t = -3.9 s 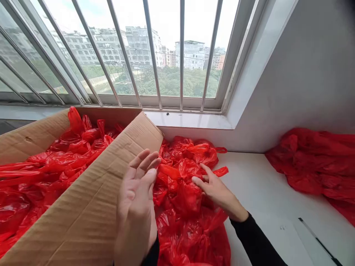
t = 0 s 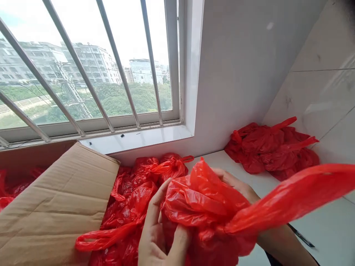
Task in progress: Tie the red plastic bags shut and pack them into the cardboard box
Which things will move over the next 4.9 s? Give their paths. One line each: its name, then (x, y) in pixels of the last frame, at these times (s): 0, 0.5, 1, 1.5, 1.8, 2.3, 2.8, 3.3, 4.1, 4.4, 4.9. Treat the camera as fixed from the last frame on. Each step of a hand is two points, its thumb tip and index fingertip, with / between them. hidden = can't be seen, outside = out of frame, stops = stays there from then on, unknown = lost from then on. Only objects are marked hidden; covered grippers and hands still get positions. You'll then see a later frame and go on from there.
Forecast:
red plastic bag: (210, 216) (195, 225) (200, 211) (193, 215) (203, 206) (173, 192) (175, 190) (178, 188) outside outside outside
right hand: (215, 186)/(204, 173) (202, 205)/(202, 202) (205, 196)/(205, 186) (205, 193)/(196, 194) (217, 174)/(201, 163) (204, 198)/(193, 169) (200, 193)/(195, 186) (199, 205)/(197, 193) (280, 254)/(272, 254) outside outside

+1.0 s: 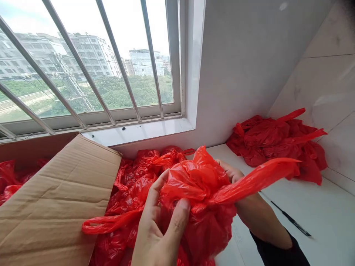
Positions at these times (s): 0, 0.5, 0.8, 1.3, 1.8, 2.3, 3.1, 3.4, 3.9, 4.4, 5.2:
red plastic bag: (199, 201) (191, 205) (201, 196) (172, 183) (174, 181) (177, 178) outside outside outside outside outside
left hand: (185, 191)/(167, 174) (175, 191)/(163, 174) (184, 195)/(189, 178) (181, 195)/(166, 176) (190, 200)/(162, 176) (186, 193)/(162, 171) (249, 263)/(214, 219) outside outside outside outside
right hand: (204, 187)/(205, 177) (203, 184)/(194, 184) (217, 165)/(200, 155) (202, 189)/(192, 160) (199, 183)/(194, 177) (197, 195)/(195, 184) (277, 242)/(268, 242) outside outside outside outside

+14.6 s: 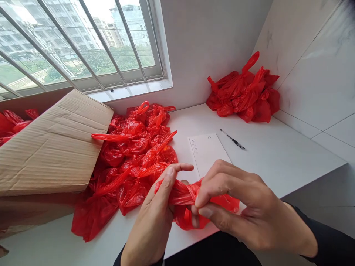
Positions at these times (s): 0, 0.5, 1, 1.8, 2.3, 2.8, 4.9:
red plastic bag: (197, 203) (200, 203) (202, 200) (196, 195) (196, 193) (205, 183) hidden
red plastic bag: (237, 86) (237, 86) (237, 86) (237, 86) (237, 86) (237, 86) (230, 83)
left hand: (178, 170)/(190, 171) (186, 190)/(191, 182) (176, 203)/(182, 176) (203, 201)/(204, 180) (204, 198)/(206, 182) (195, 177)/(198, 179) unknown
right hand: (203, 208)/(201, 208) (199, 172)/(185, 170) (205, 169)/(206, 177) (205, 189)/(198, 173) (207, 188)/(199, 173) (233, 175)/(228, 173) (232, 83)/(233, 74)

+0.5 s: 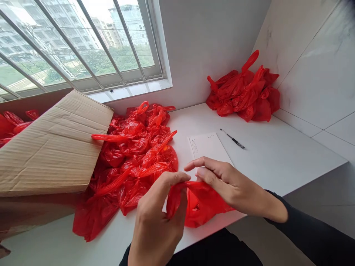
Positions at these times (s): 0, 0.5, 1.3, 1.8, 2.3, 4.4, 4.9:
red plastic bag: (200, 202) (202, 199) (196, 194) (197, 192) (205, 182) hidden hidden
red plastic bag: (237, 85) (237, 85) (237, 85) (237, 85) (237, 85) (230, 81) (213, 108)
left hand: (186, 190)/(191, 182) (176, 203)/(182, 176) (203, 200)/(204, 180) (204, 198)/(207, 182) (195, 177)/(198, 178) unknown
right hand: (199, 171)/(184, 170) (205, 168)/(206, 176) (205, 189)/(199, 173) (207, 187)/(199, 173) (233, 175)/(229, 172) (232, 81)/(233, 73) unknown

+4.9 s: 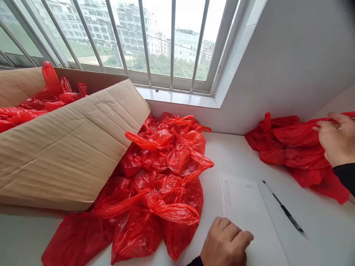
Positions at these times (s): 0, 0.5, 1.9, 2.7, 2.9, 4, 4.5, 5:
red plastic bag: (295, 159) (257, 232) (247, 244) outside (246, 251) (259, 265) outside hidden
left hand: (239, 240)/(252, 239) (223, 213)/(229, 202) (225, 211)/(217, 194) (232, 221)/(226, 210) (228, 215)/(226, 209) (237, 244)/(227, 218) outside outside

